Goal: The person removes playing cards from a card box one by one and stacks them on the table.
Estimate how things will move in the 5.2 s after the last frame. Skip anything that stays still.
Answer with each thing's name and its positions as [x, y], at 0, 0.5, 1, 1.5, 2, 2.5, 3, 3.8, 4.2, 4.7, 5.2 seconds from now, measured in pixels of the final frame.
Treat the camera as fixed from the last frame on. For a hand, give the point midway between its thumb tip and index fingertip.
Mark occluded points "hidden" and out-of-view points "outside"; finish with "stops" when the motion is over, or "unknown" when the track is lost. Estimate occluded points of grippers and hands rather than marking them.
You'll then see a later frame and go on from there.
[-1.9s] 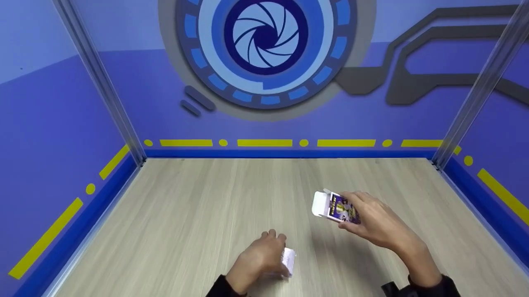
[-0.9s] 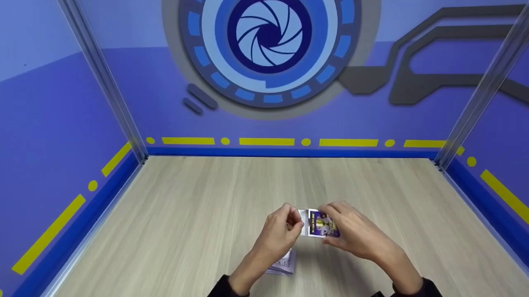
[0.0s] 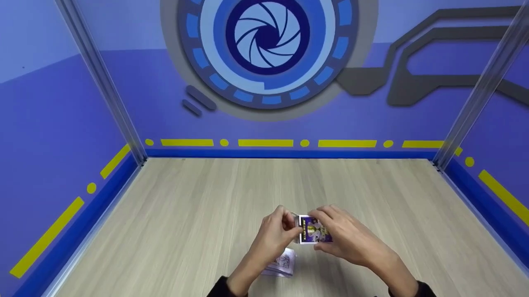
purple card box: [315, 230] [317, 228] [322, 222] [321, 223] [332, 212] [343, 205] [346, 203] [344, 205] stops
playing card with patterned back: hidden [295, 227] [295, 220] [293, 223] [280, 220] [279, 238] [282, 250] [280, 258] [282, 260] [283, 260] [278, 259]
left hand: [300, 229] [297, 226] [292, 216] [297, 226] [283, 222] [281, 242] [281, 253] [281, 256] [278, 264] [283, 264] [286, 223]
right hand: [314, 233] [316, 232] [320, 226] [319, 227] [334, 215] [345, 209] [348, 208] [347, 210] stops

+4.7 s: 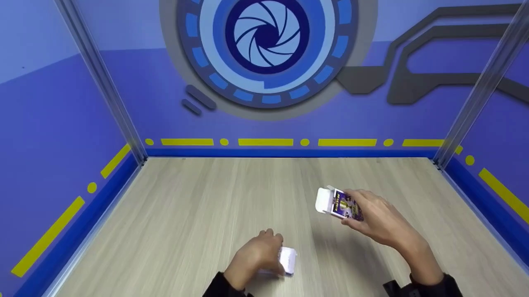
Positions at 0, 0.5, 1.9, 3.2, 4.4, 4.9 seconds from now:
purple card box: [342, 205] [341, 205] [317, 225] [326, 218] [337, 206] [343, 204]
playing card with patterned back: hidden hidden hidden [295, 216] [277, 220] [278, 234]
left hand: [284, 263] [286, 222] [302, 225] [293, 214] [279, 223] [277, 236]
right hand: [345, 210] [344, 210] [316, 229] [323, 221] [339, 211] [345, 208]

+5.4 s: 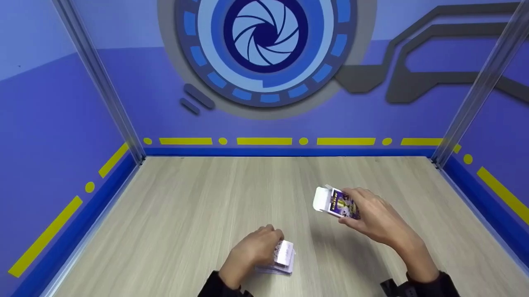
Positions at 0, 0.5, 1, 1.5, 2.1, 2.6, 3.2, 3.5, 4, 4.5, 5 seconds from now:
purple card box: [341, 204] [340, 204] [339, 205] [340, 205] [336, 207] [325, 215] [313, 222] [311, 224] [311, 223] [317, 218] [317, 219]
left hand: [278, 253] [277, 258] [285, 265] [286, 265] [284, 233] [296, 221] [297, 220] [296, 222] [295, 220] [292, 213] [296, 223]
right hand: [343, 209] [342, 210] [341, 210] [341, 211] [338, 212] [326, 219] [313, 226] [310, 228] [311, 227] [316, 222] [317, 222]

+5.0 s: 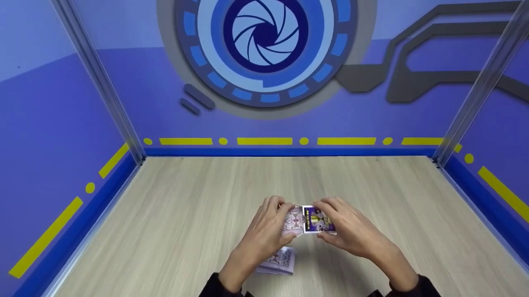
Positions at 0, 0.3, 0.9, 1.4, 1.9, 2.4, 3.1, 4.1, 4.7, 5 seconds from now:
purple card box: [318, 219] [326, 214] [338, 203] [338, 203] [337, 204] [337, 205] [336, 205] [328, 210] [316, 221] [314, 224]
playing card with patterned back: [292, 219] [288, 216] [280, 221] [282, 241] [282, 253] [283, 259] [286, 259] [279, 258] stops
left hand: [297, 223] [287, 218] [279, 223] [279, 244] [275, 252] [275, 257] [282, 265] [293, 213] [299, 224] [299, 225]
right hand: [318, 222] [325, 217] [340, 207] [340, 207] [340, 209] [339, 209] [339, 209] [330, 214] [317, 226] [315, 228]

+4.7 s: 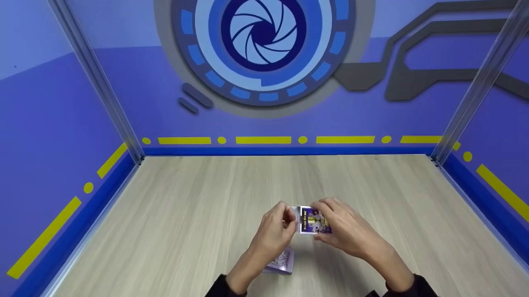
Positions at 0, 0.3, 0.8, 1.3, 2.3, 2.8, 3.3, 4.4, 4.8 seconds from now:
purple card box: [315, 220] [313, 223] [311, 225] [316, 219] [322, 214] [334, 204] stops
playing card with patterned back: hidden hidden hidden [291, 218] [286, 214] [273, 220] [279, 244] [284, 258] [288, 259]
left hand: [298, 223] [298, 224] [295, 225] [290, 216] [289, 217] [274, 222] [277, 246] [283, 261] [288, 264]
right hand: [315, 224] [313, 227] [311, 229] [315, 223] [323, 217] [337, 208] stops

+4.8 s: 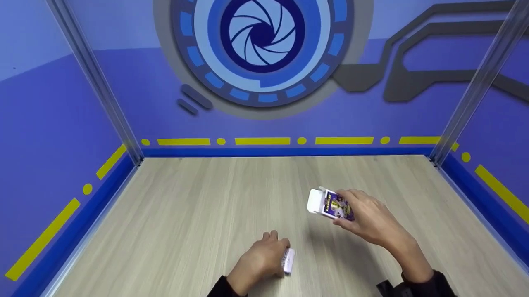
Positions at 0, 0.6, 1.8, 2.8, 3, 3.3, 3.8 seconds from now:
purple card box: [334, 205] [334, 206] [317, 217] [312, 222] [313, 222] [318, 217] [322, 214]
left hand: [287, 265] [289, 255] [298, 220] [296, 222] [296, 221] [293, 215] [293, 214]
right hand: [337, 210] [337, 210] [318, 220] [312, 226] [313, 225] [317, 221] [320, 218]

